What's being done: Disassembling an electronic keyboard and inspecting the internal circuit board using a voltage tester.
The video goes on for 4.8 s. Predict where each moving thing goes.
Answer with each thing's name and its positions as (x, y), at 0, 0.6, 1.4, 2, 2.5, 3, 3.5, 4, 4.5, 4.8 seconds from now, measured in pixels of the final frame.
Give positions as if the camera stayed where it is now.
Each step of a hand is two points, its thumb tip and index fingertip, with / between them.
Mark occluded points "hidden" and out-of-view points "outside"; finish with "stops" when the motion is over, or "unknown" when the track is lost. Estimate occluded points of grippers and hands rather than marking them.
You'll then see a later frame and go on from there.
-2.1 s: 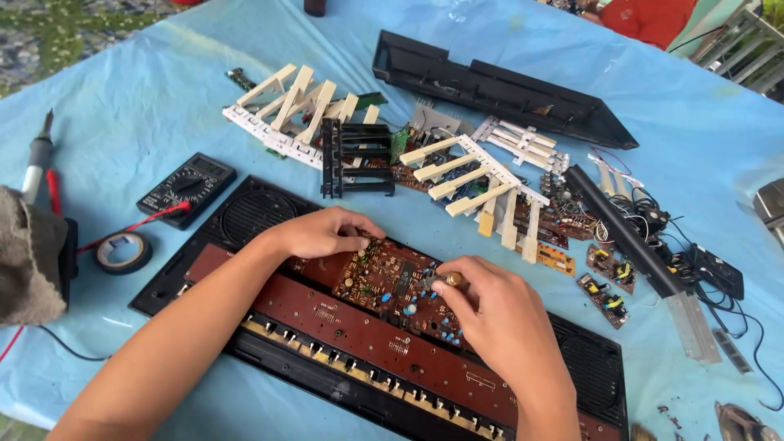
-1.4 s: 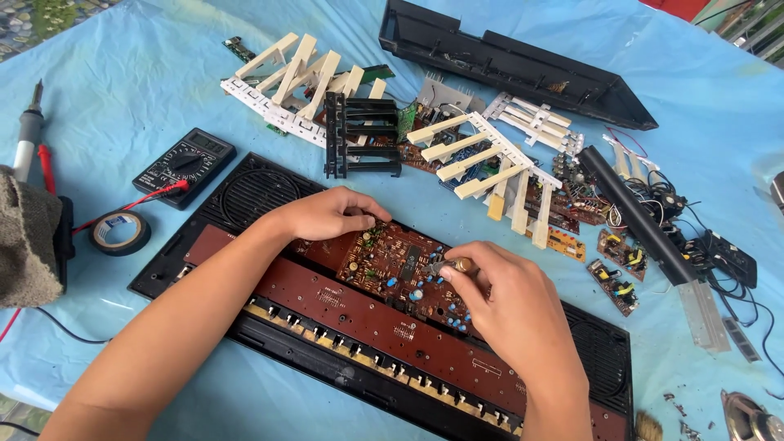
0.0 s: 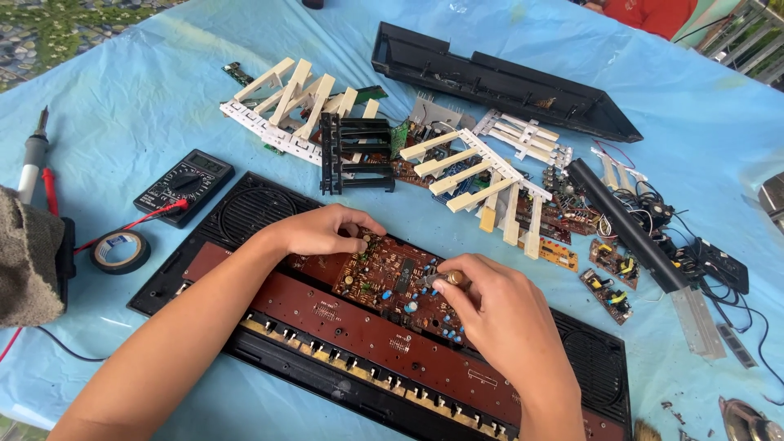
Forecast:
left hand: (364, 246)/(386, 237) (361, 244)/(357, 229) (349, 251)/(358, 245) (346, 261)/(368, 239) (348, 258)/(364, 238) (352, 243)/(354, 245) (366, 251)/(353, 246) (359, 249)/(356, 258) (367, 248)/(356, 250) (354, 248)/(367, 238)
right hand: (438, 286)/(437, 278) (439, 288)/(439, 280) (442, 287)/(442, 281) (444, 288)/(445, 283) (446, 289)/(446, 282) (448, 288)/(447, 283) (445, 287)/(443, 279) (441, 293)/(442, 284) (448, 293)/(441, 288) (458, 290)/(450, 283)

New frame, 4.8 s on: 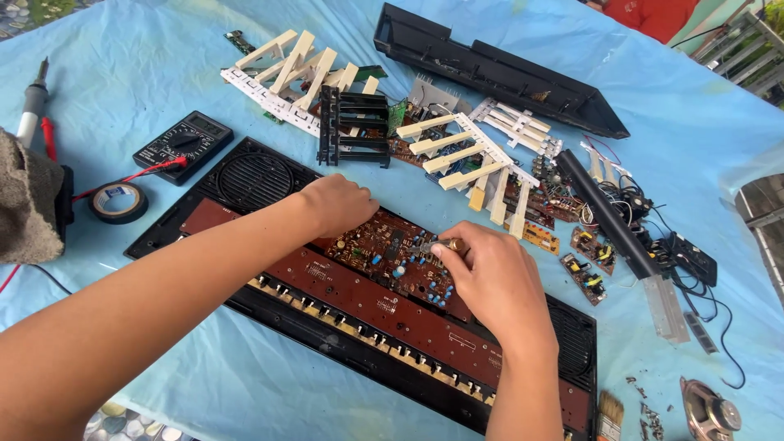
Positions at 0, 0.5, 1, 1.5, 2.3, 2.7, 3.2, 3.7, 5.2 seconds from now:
left hand: (346, 214)/(359, 207) (351, 222)/(346, 219) (352, 224)/(342, 230) (351, 216)/(350, 209) (354, 222)/(351, 222) (347, 215)/(354, 214) (348, 220)/(345, 212) (347, 219)/(346, 214) (348, 201)/(324, 208)

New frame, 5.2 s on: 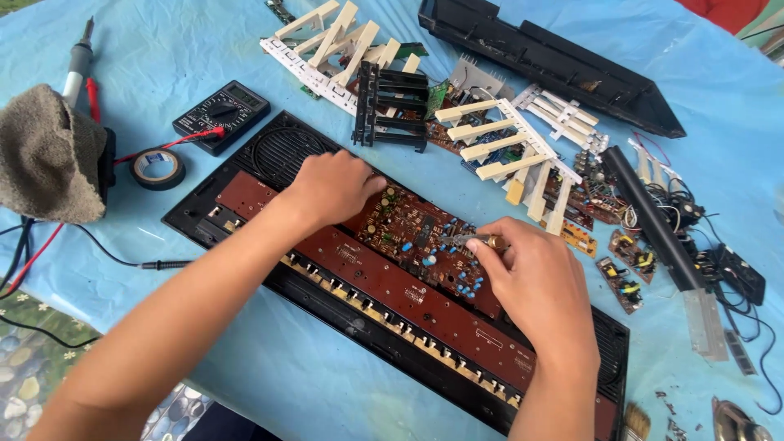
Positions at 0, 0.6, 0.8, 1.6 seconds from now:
voltage tester screwdriver with brass cap: (483, 240) (494, 230) (504, 233) hidden
left hand: (382, 186)/(356, 191) (384, 219)/(358, 216) (385, 222)/(357, 221) (409, 226)/(382, 238)
right hand: (479, 242)/(475, 237) (490, 236)/(497, 230) (504, 233)/(512, 231) (771, 327)/(740, 297)

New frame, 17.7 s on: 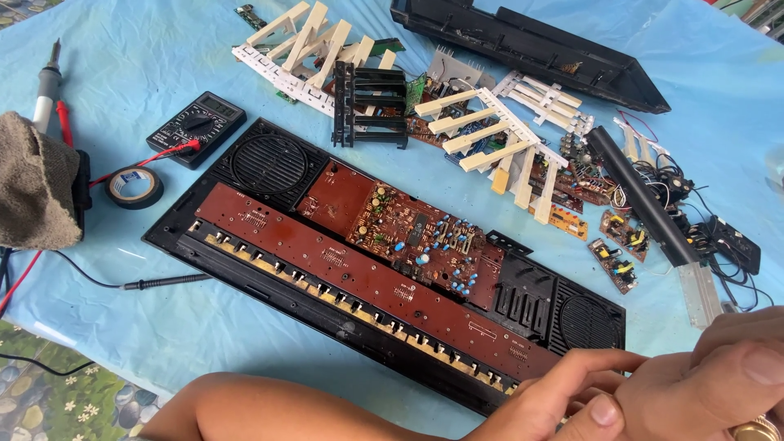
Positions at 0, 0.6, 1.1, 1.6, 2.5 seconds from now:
voltage tester screwdriver with brass cap: hidden hidden (742, 429) (728, 434) (724, 433)

